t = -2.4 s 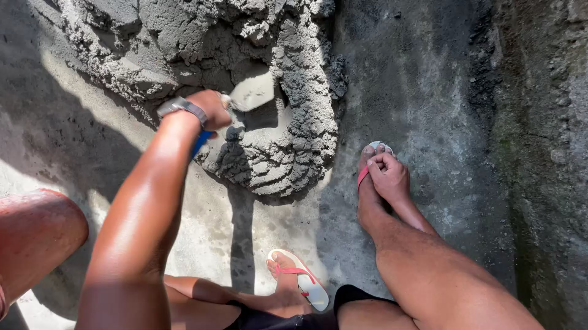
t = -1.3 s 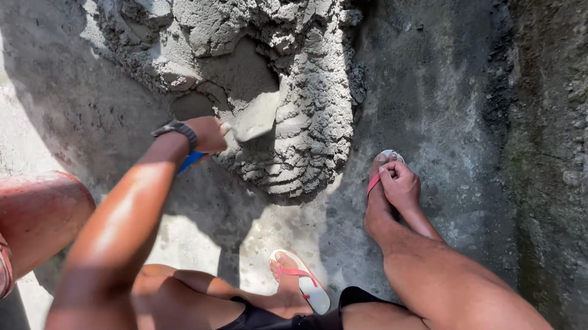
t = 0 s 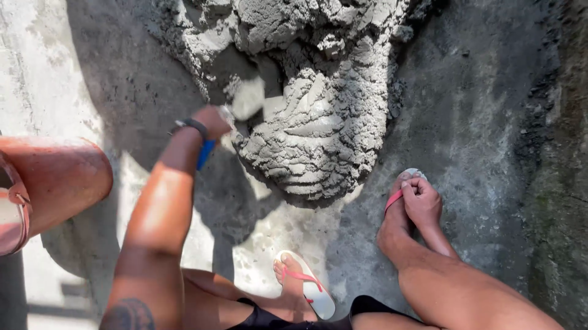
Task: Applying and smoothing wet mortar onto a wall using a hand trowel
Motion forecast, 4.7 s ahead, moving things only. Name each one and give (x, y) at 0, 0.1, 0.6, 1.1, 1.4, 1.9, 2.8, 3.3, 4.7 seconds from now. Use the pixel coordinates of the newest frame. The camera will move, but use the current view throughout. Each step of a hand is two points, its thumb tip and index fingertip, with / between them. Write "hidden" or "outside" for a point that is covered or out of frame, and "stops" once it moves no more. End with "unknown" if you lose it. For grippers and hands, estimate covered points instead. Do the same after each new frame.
hand trowel with blue handle: (230, 114) (237, 138) (228, 139) (202, 152) (230, 112) (276, 92) (347, 60) (239, 165) (253, 66)
left hand: (232, 125)/(224, 125) (243, 152)/(227, 156) (219, 160)/(212, 164) (189, 169)/(186, 167) (226, 131)/(225, 138) (268, 109)/(263, 115) (335, 42)/(327, 44) (227, 181)/(214, 178) (263, 99)/(251, 93)

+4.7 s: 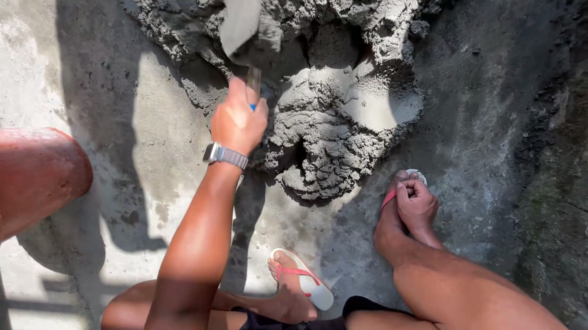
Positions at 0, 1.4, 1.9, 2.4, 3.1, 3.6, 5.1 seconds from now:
hand trowel with blue handle: (250, 62) (251, 77) (249, 181) (200, 101) (203, 170) (234, 117) (259, 119)
left hand: (261, 101)/(248, 93) (271, 108)/(267, 102) (269, 184)/(264, 192) (230, 123)/(225, 126) (218, 175)/(215, 185) (254, 131)/(245, 134) (283, 143)/(281, 142)

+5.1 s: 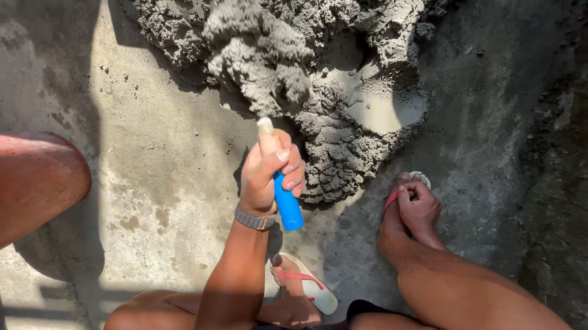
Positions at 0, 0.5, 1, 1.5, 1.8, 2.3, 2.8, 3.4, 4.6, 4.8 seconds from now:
hand trowel with blue handle: (265, 125) (262, 179) (323, 209) (296, 153) (251, 55) (303, 215) (311, 122) (271, 195) (252, 138) (281, 221)
left hand: (289, 150)/(288, 148) (280, 203)/(278, 205) (342, 216)/(339, 224) (319, 178)/(319, 178) (279, 93)/(261, 86) (316, 234)/(310, 249) (333, 146)/(331, 158) (283, 218)/(283, 220) (275, 167)/(270, 160) (292, 243)/(287, 256)

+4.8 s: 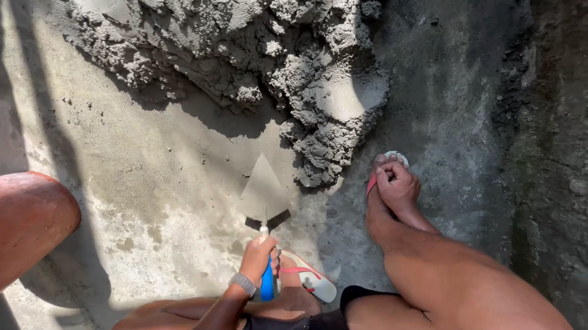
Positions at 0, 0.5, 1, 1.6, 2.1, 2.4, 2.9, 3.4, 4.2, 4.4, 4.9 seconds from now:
hand trowel with blue handle: (264, 220) (313, 176) (172, 32) (294, 198) (299, 111) (189, 10) (283, 213) (308, 172) (269, 92) (277, 156) (332, 136)
left hand: (278, 239)/(274, 253) (330, 189)/(331, 192) (218, 74)/(193, 59) (312, 213)/(306, 220) (322, 141)/(315, 143) (235, 52)/(190, 13) (278, 236)/(271, 227) (306, 181)/(289, 180) (265, 106)/(271, 116) (280, 174)/(275, 176) (326, 155)/(314, 142)

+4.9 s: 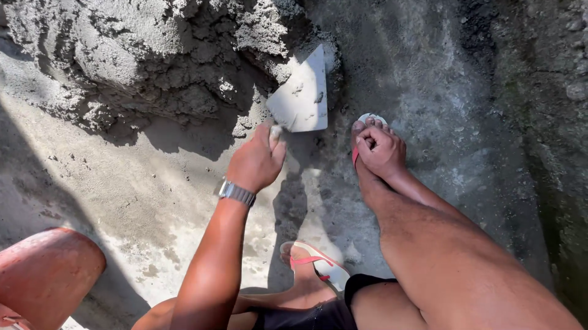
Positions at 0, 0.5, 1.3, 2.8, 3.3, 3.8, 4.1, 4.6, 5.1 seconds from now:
hand trowel with blue handle: (285, 121) (297, 170) (294, 139) (280, 130) (283, 171) (271, 145) (210, 53) (300, 150) (323, 168)
left hand: (283, 142)/(271, 132) (285, 194)/(276, 190) (291, 157)/(282, 158) (276, 153)/(267, 150) (274, 189)/(267, 185) (262, 173)/(255, 162) (226, 70)/(223, 70) (298, 176)/(295, 164) (324, 186)/(310, 180)
right hand: (360, 138)/(360, 138) (418, 165)/(416, 162) (411, 155)/(410, 151) (375, 91)/(380, 79) (382, 115)/(387, 102) (399, 102)/(406, 92) (388, 106)/(394, 93) (480, 207)/(505, 142) (353, 227)/(357, 188)

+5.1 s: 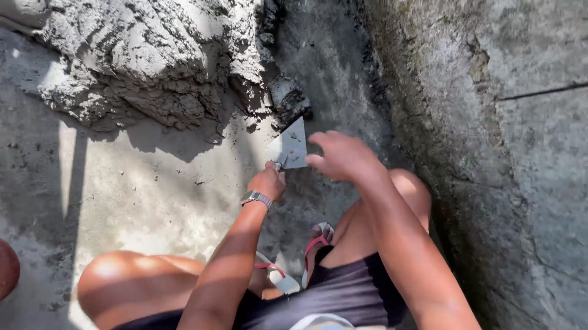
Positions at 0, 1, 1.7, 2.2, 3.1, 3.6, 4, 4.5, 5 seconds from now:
hand trowel with blue handle: (283, 161) (300, 127) (232, 62) (260, 127) (288, 108) (245, 9) (296, 127) (292, 100) (236, 152)
left hand: (284, 174)/(273, 172) (304, 138)/(293, 140) (236, 71)/(237, 72) (265, 138)/(252, 140) (293, 118)/(285, 120) (242, 7)/(253, 15) (300, 138)/(298, 147) (294, 102)/(297, 107) (232, 159)/(236, 163)
right hand: (308, 159)/(311, 141) (410, 179)/(417, 164) (364, 154)/(359, 113) stops

